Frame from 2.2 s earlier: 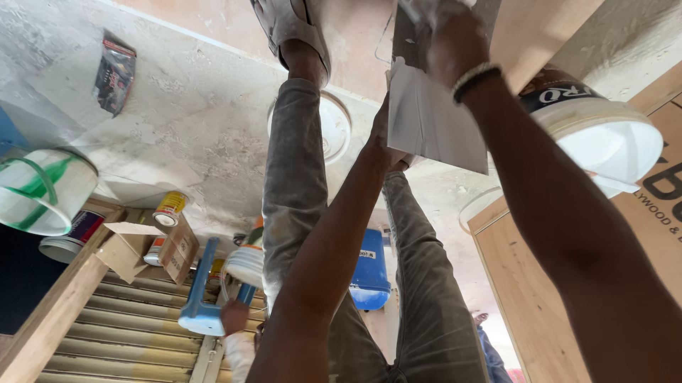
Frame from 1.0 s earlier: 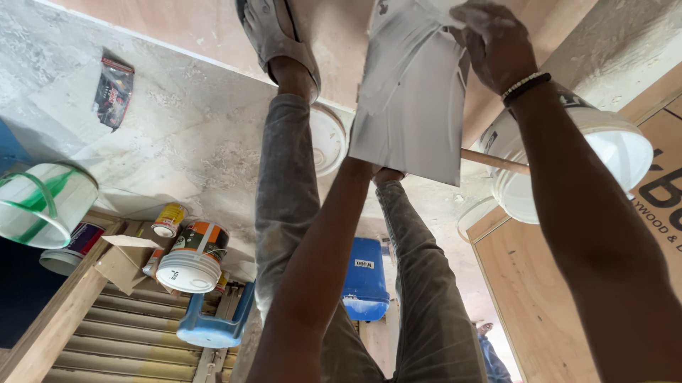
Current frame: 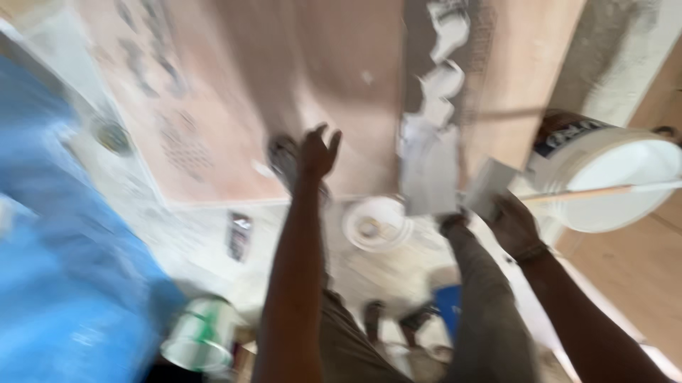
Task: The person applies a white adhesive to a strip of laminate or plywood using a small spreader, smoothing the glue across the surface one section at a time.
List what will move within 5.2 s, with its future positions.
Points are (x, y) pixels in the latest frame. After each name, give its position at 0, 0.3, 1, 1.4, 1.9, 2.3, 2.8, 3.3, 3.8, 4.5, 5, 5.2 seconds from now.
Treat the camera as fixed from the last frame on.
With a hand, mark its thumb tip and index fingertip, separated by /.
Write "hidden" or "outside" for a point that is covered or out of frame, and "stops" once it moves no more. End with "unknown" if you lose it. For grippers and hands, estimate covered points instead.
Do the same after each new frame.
small flat glue spreader: (490, 188) (492, 157) (439, 174) (446, 166) (468, 105) (432, 65) (423, 93) (401, 102) (403, 94) (413, 148) (487, 78) (494, 78)
long grey laminate strip: (433, 106) (433, 106) (433, 106) (433, 106) (433, 106) (433, 106) outside outside outside outside outside outside
left hand: (340, 131)/(325, 124) (202, 136)/(190, 126) outside outside outside outside outside outside outside outside outside outside
right hand: (504, 197)/(496, 190) (495, 172)/(490, 158) (440, 174)/(438, 173) (437, 166)/(440, 166) (444, 105)/(465, 109) (417, 61)/(439, 68) (416, 92)/(422, 93) (395, 101)/(400, 102) (394, 92)/(400, 93) (407, 152)/(401, 150) (473, 85)/(475, 85) (475, 82)/(489, 87)

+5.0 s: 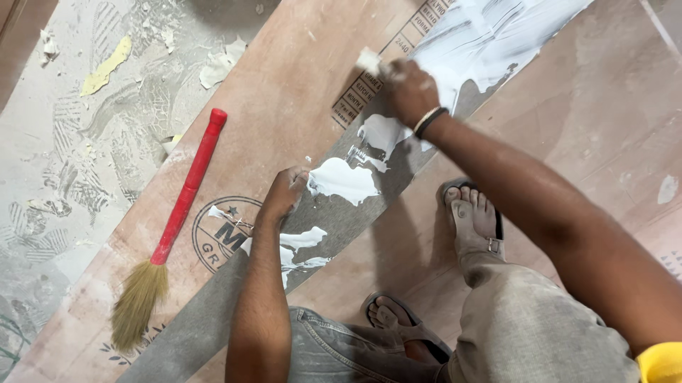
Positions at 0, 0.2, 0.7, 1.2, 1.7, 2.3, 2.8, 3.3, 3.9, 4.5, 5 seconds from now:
small flat glue spreader: (373, 66) (380, 86) (430, 146) (425, 152) (421, 157) (446, 139) (500, 20) (394, 150) (464, 35) (365, 176) (474, 66)
long grey laminate strip: (341, 191) (341, 188) (344, 177) (343, 175) (342, 175) (344, 173) (350, 169) (342, 172) (341, 185) (333, 194) (337, 190)
left hand: (307, 175)/(314, 178) (304, 172)/(311, 173) (299, 164)/(307, 168) (298, 167)/(307, 173) (297, 159)/(305, 163) (297, 155)/(305, 160) (306, 153)/(314, 160) (300, 152)/(308, 159) (309, 156)/(316, 157) stops
right hand: (392, 75)/(388, 67) (400, 100)/(392, 81) (457, 154)/(452, 141) outside (447, 172)/(435, 155) (474, 136)/(466, 123) (516, 30)/(525, 34) (408, 179)/(404, 146) (466, 53)/(466, 37) (372, 197)/(364, 175) (477, 75)/(484, 68)

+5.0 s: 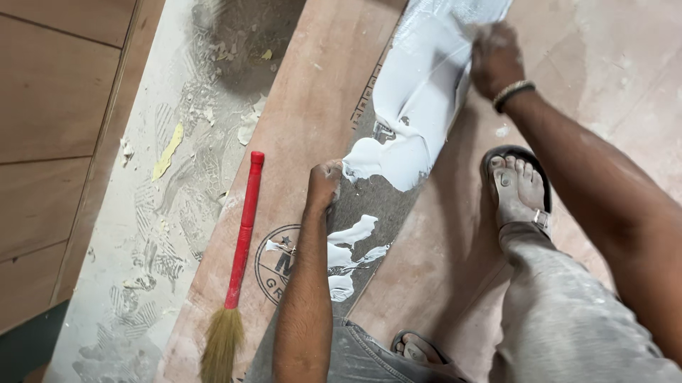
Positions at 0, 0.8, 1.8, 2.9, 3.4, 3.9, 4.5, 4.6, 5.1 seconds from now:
small flat glue spreader: (469, 32) (398, 123) (455, 30) (421, 190) (412, 186) (451, 96) (388, 148) (383, 145) (401, 143)
long grey laminate strip: (375, 191) (375, 182) (368, 192) (365, 193) (361, 202) (358, 201) (356, 203) (357, 203) (360, 194)
left hand: (340, 163)/(346, 162) (340, 159)/(345, 164) (337, 150)/(345, 152) (340, 144)/(346, 145) (330, 165)/(331, 173) (328, 179)/(332, 177) (327, 175)/(333, 176) (327, 174)/(333, 175) (334, 169)/(338, 167)
right hand: (474, 38)/(480, 31) (426, 136)/(420, 134) (461, 42)/(460, 27) (439, 193)/(432, 192) (424, 189)/(415, 185) (471, 95)/(470, 110) (402, 151)/(402, 137) (397, 166)/(391, 146) (411, 164)/(414, 151)

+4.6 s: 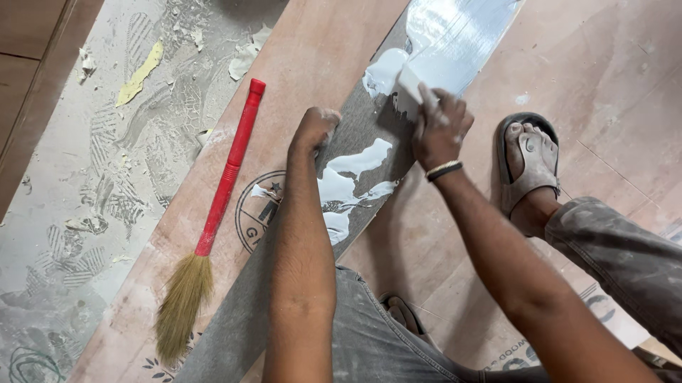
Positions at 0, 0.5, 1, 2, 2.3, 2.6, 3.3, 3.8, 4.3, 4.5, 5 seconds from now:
small flat glue spreader: (412, 85) (430, 87) (394, 19) (434, 173) (462, 125) (491, 39) (426, 9) (351, 150) (384, 178) (378, 151) (367, 158)
long grey laminate strip: (362, 154) (367, 146) (365, 155) (366, 148) (367, 148) (361, 150) (362, 170) (348, 185) (346, 195) stops
left hand: (336, 118)/(341, 121) (342, 115)/(346, 114) (341, 118)/(346, 118) (345, 106)/(339, 117) (345, 111)/(335, 118) (327, 132)/(320, 135) (323, 143)/(323, 145) (325, 142)/(322, 144) (319, 141)/(309, 135) (277, 197)/(269, 195) (278, 239)/(255, 227)
right hand: (422, 111)/(421, 87) (437, 111)/(441, 100) (406, 49)/(409, 37) (449, 184)/(440, 182) (482, 135)/(470, 129) (526, 34)/(508, 37) (442, 21)/(436, 13) (372, 166)/(357, 150) (400, 190)/(397, 187) (389, 160)/(384, 160) (379, 167)/(368, 159)

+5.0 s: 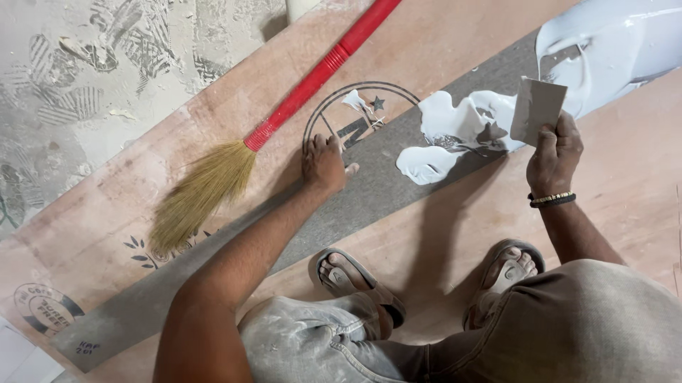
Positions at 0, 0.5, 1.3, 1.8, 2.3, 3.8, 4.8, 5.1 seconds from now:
small flat glue spreader: (538, 112) (485, 151) (455, 138) (450, 189) (498, 170) (524, 149) (582, 41) (601, 5)
long grey laminate strip: (410, 154) (405, 168) (401, 170) (403, 163) (401, 155) (401, 155) (401, 155) (415, 149)
left hand: (355, 164)/(332, 139) (354, 178)/(346, 170) (360, 188)/(351, 181) (360, 180)/(345, 174) (402, 149)/(382, 131) (365, 206)/(366, 199) (351, 195)/(326, 157) (345, 187)/(333, 169)
right hand: (549, 129)/(538, 113) (505, 156)/(492, 147) (479, 145)/(464, 138) (458, 205)/(447, 191) (512, 182)/(507, 171) (545, 164)/(535, 147) outside (597, 49)/(610, 15)

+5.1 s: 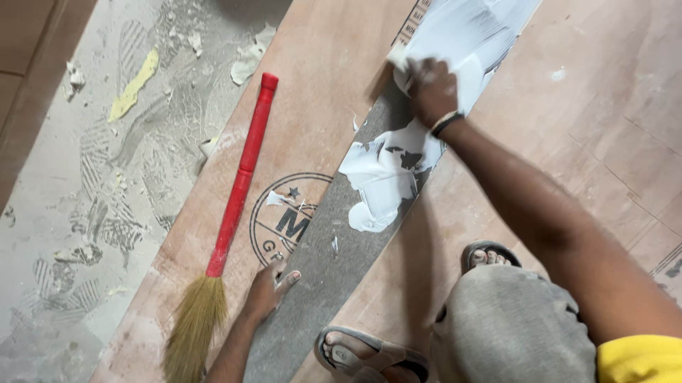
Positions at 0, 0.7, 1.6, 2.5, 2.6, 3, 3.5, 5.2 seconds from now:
small flat glue spreader: (400, 57) (394, 207) (412, 125) (472, 52) (454, 55) (327, 146) (395, 257) (480, 107)
long grey laminate strip: (368, 202) (351, 195) (359, 205) (371, 209) (366, 213) (358, 220) (350, 213) (369, 208)
left hand: (297, 275)/(285, 264) (268, 261)/(265, 278) (282, 268)/(280, 263) (298, 284)/(289, 292) (300, 287)/(292, 296) (302, 276)/(294, 283) (297, 244)/(284, 243) (294, 265)/(288, 258)
right hand: (419, 83)/(410, 59) (412, 218)/(399, 199) (425, 132)/(419, 116) (484, 65)/(478, 51) (467, 67)/(463, 50) (351, 158)/(339, 143) (416, 263)/(400, 258) (487, 126)/(483, 116)

